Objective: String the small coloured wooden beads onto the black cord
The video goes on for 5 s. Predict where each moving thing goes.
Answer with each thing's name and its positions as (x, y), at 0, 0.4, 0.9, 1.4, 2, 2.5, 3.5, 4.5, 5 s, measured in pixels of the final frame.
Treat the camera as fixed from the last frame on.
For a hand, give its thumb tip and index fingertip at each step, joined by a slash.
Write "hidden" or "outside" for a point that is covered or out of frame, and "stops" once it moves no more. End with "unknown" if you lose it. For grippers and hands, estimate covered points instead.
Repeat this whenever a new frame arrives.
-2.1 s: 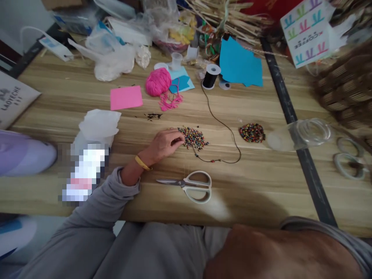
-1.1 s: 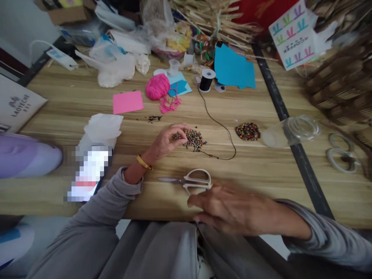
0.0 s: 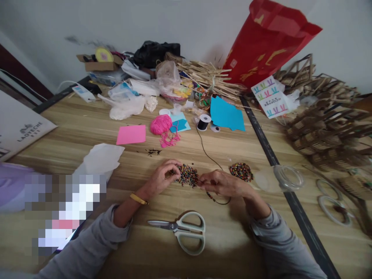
right hand: (202, 188)/(201, 189) (181, 179)/(181, 177) (184, 176)/(182, 178) (189, 175)/(186, 176) (191, 171)/(188, 173) (191, 170)/(190, 172) (189, 178)/(188, 180) (187, 181)/(186, 182) (187, 180)/(185, 183)

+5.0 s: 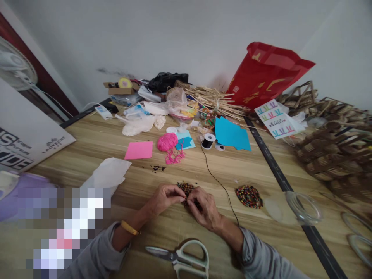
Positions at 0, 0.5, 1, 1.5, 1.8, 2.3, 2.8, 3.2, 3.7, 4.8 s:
left hand: (185, 200)/(185, 199) (187, 201)/(184, 200) (185, 203)/(182, 200) (186, 203)/(182, 199) (185, 201)/(184, 199) (185, 201)/(184, 199) (184, 200)/(183, 197) (184, 200)/(183, 197) (184, 199)/(182, 197) (189, 251)/(191, 256)
right hand: (190, 202)/(188, 204) (188, 202)/(187, 203) (186, 205)/(187, 204) (188, 202)/(186, 203) (190, 201)/(188, 203) (191, 202)/(189, 204) (192, 201)/(190, 204) (191, 200)/(189, 204) (190, 201)/(189, 204) (195, 192)/(193, 196)

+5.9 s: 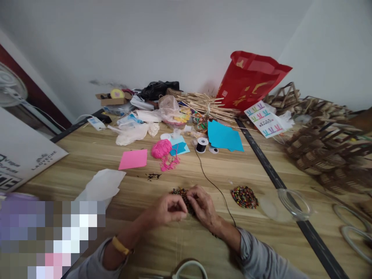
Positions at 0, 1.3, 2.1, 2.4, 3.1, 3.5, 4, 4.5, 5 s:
small wooden bead: (187, 213) (182, 199) stops
left hand: (188, 217)/(185, 215) (182, 202)/(180, 199) stops
right hand: (189, 197)/(188, 200) (187, 203)/(187, 206) stops

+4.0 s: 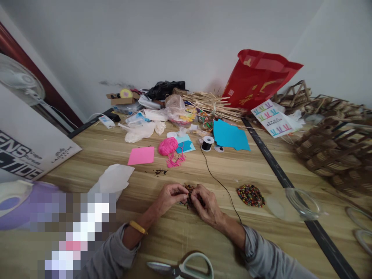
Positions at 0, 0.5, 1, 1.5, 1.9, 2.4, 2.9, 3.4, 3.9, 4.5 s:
left hand: (189, 198)/(187, 195) (190, 198)/(188, 196) (189, 198)/(188, 195) (189, 198)/(188, 196) (189, 199)/(186, 196) (189, 199)/(187, 200) (188, 199)/(187, 200) (184, 194)/(184, 196) (176, 201)/(178, 204) (177, 201)/(179, 204)
right hand: (193, 198)/(193, 201) (193, 198)/(192, 201) (193, 197)/(192, 201) (192, 199)/(191, 202) (189, 201)/(192, 201) (190, 205)/(191, 205) (190, 202)/(190, 203) (191, 197)/(188, 198) stops

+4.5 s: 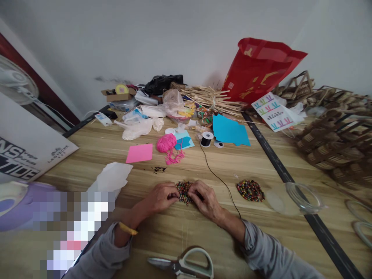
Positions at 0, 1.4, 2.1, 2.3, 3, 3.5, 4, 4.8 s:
small wooden bead: (178, 197) (185, 193) stops
left hand: (176, 198)/(178, 201) (185, 196)/(184, 193) stops

